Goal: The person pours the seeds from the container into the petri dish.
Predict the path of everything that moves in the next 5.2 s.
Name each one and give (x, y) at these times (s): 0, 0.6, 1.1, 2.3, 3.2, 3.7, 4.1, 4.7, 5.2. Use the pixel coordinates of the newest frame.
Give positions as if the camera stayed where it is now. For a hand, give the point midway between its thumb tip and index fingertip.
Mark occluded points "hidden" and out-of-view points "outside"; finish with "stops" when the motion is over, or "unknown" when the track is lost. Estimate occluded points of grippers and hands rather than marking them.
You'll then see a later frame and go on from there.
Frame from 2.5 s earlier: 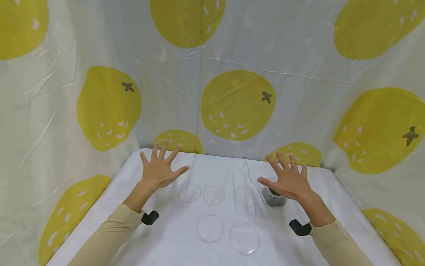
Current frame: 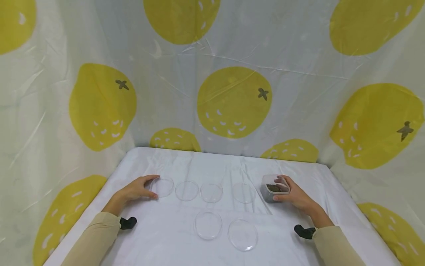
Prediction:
clear plastic seed container: (273, 189) (273, 184) (269, 177) (245, 170) (216, 167) (203, 167) (193, 165) (178, 166) (175, 168)
right hand: (281, 188) (280, 182) (274, 174) (252, 166) (224, 165) (209, 164) (198, 163) (184, 167) (179, 168)

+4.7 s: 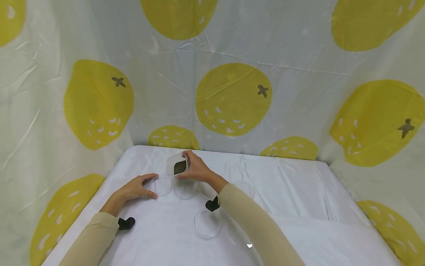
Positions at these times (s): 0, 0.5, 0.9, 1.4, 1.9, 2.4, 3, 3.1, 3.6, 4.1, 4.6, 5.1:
clear plastic seed container: (177, 166) (174, 167) (172, 168) (170, 169) (170, 168) (168, 169) (167, 170) (167, 170) (167, 172) stops
right hand: (183, 165) (178, 167) (177, 167) (175, 168) (175, 168) (173, 168) (172, 170) (172, 171) (171, 172) stops

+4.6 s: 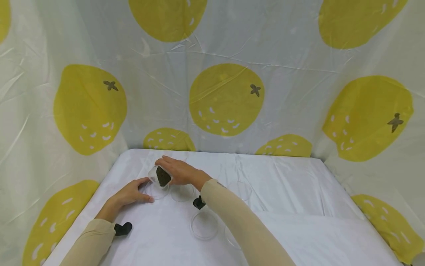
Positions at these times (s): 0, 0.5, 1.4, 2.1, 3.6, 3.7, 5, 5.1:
clear plastic seed container: (161, 176) (160, 177) (160, 177) (160, 177) (160, 176) (161, 175) (166, 165) (166, 165)
right hand: (165, 176) (165, 176) (165, 175) (164, 175) (164, 174) (164, 173) (171, 160) (172, 160)

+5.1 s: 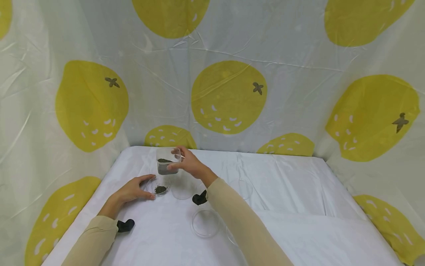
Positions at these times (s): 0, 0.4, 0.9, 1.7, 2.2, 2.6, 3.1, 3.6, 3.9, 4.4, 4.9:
clear plastic seed container: (168, 163) (170, 160) (176, 157) (187, 153) (196, 152) (209, 152) (228, 154) (252, 160) (263, 165) (275, 176) (280, 186)
right hand: (174, 158) (176, 156) (182, 154) (194, 149) (204, 148) (217, 148) (238, 150) (261, 157) (272, 162) (284, 173) (289, 184)

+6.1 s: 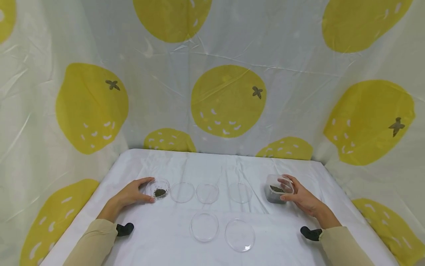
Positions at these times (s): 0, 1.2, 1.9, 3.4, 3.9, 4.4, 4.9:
right hand: (288, 188) (287, 164) (264, 158) (200, 169) (192, 177) (189, 186) (190, 191)

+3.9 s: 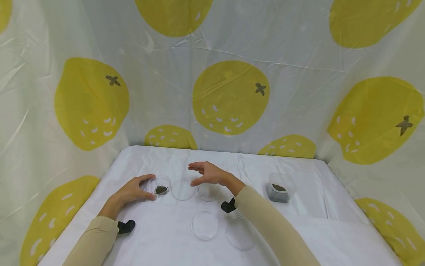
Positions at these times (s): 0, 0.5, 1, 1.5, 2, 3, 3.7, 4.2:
clear petri dish lid: (183, 189) (183, 189) (183, 189) (183, 189) (182, 187) (172, 177) (167, 177) (163, 180)
right hand: (193, 175) (191, 184) (191, 190) (189, 190) (187, 184) (178, 177) (173, 177) (165, 178)

